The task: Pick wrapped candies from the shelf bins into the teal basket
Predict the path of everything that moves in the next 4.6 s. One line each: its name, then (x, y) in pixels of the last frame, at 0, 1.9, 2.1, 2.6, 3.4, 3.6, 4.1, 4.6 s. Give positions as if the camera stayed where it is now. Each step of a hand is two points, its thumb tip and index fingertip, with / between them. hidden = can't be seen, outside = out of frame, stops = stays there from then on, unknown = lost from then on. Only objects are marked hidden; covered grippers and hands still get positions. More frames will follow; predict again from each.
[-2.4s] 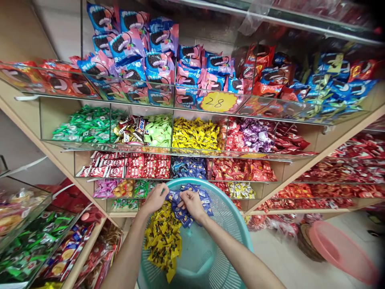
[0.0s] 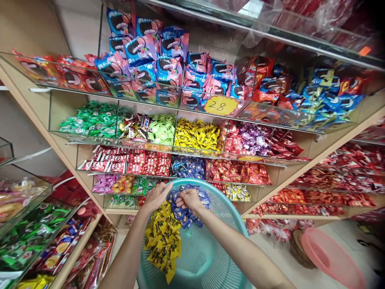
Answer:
blue wrapped candy: hidden hidden hidden (188, 173) (185, 183) (179, 194) (178, 199) hidden
right hand: (177, 193)/(178, 198) (182, 173)/(186, 172) (183, 176)/(187, 174) (187, 177)/(189, 175) (188, 180)/(188, 183) (182, 192)/(183, 196) (182, 194)/(183, 198) (177, 204)/(177, 206)

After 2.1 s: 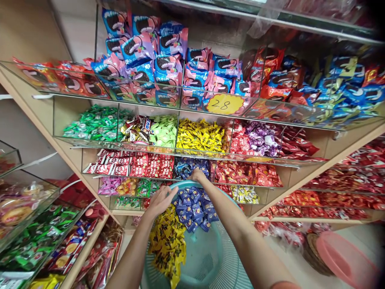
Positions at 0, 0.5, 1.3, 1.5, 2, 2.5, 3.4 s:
blue wrapped candy: hidden (193, 175) (188, 186) (182, 198) (181, 203) hidden hidden
right hand: (187, 177)/(191, 175) (191, 179)/(193, 177) (191, 183)/(192, 186) (186, 195)/(187, 199) (185, 198)/(187, 202) (181, 208)/(181, 210) (208, 216)/(210, 219)

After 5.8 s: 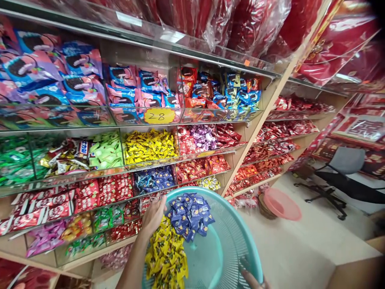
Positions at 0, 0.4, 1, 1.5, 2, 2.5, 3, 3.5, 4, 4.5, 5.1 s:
teal plastic basket: (203, 243) (221, 230) (249, 217) (239, 219) (232, 214) (227, 213) (225, 211) (221, 213) (222, 215) (223, 216) (224, 217)
red wrapped candy: hidden hidden hidden hidden hidden hidden hidden hidden (201, 172) (210, 172) (216, 194)
left hand: (164, 196)/(166, 211) (182, 188)/(184, 203) (206, 210)/(209, 222) (204, 233)/(200, 237) (197, 225)/(191, 233) (189, 188)/(184, 192) (189, 183)/(186, 184) stops

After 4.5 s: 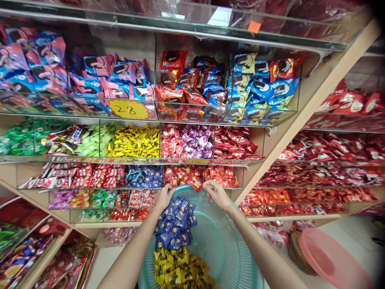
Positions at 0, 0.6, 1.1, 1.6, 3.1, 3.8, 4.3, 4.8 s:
red wrapped candy: (196, 185) (204, 212) (203, 214) (202, 214) (203, 214) (206, 225) (204, 215) (203, 216)
red wrapped candy: hidden hidden hidden hidden (201, 204) (201, 213) stops
right hand: (203, 185)/(204, 188) (210, 209)/(212, 212) (208, 203)/(210, 208) (189, 177)/(190, 183) (209, 198)/(210, 204) (210, 219)/(213, 221) (210, 210)/(211, 212) (204, 194)/(202, 195)

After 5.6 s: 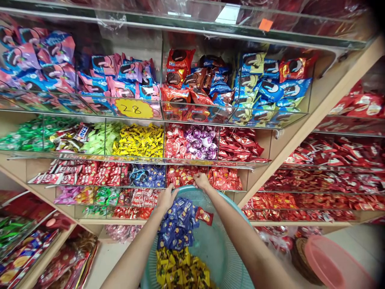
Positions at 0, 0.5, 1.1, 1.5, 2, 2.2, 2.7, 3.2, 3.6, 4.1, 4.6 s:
red wrapped candy: hidden (194, 179) (206, 221) (208, 228) (206, 230) stops
right hand: (193, 177)/(192, 180) (199, 178)/(199, 182) (213, 215)/(214, 219) (215, 224)/(214, 218) (214, 232)/(213, 224) (213, 230)/(213, 223) (203, 235)/(204, 214) (207, 239)/(204, 214) (199, 232)/(201, 209) (190, 174)/(189, 175) (184, 172)/(184, 174)

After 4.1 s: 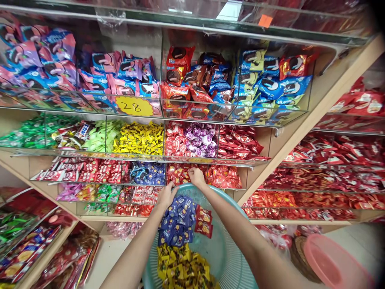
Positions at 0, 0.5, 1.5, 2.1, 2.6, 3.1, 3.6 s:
right hand: (190, 172)/(188, 173) (184, 170)/(184, 172) (209, 211)/(213, 215) (209, 224)/(211, 225) (212, 220)/(216, 226) (192, 177)/(192, 180) (187, 176)/(188, 176)

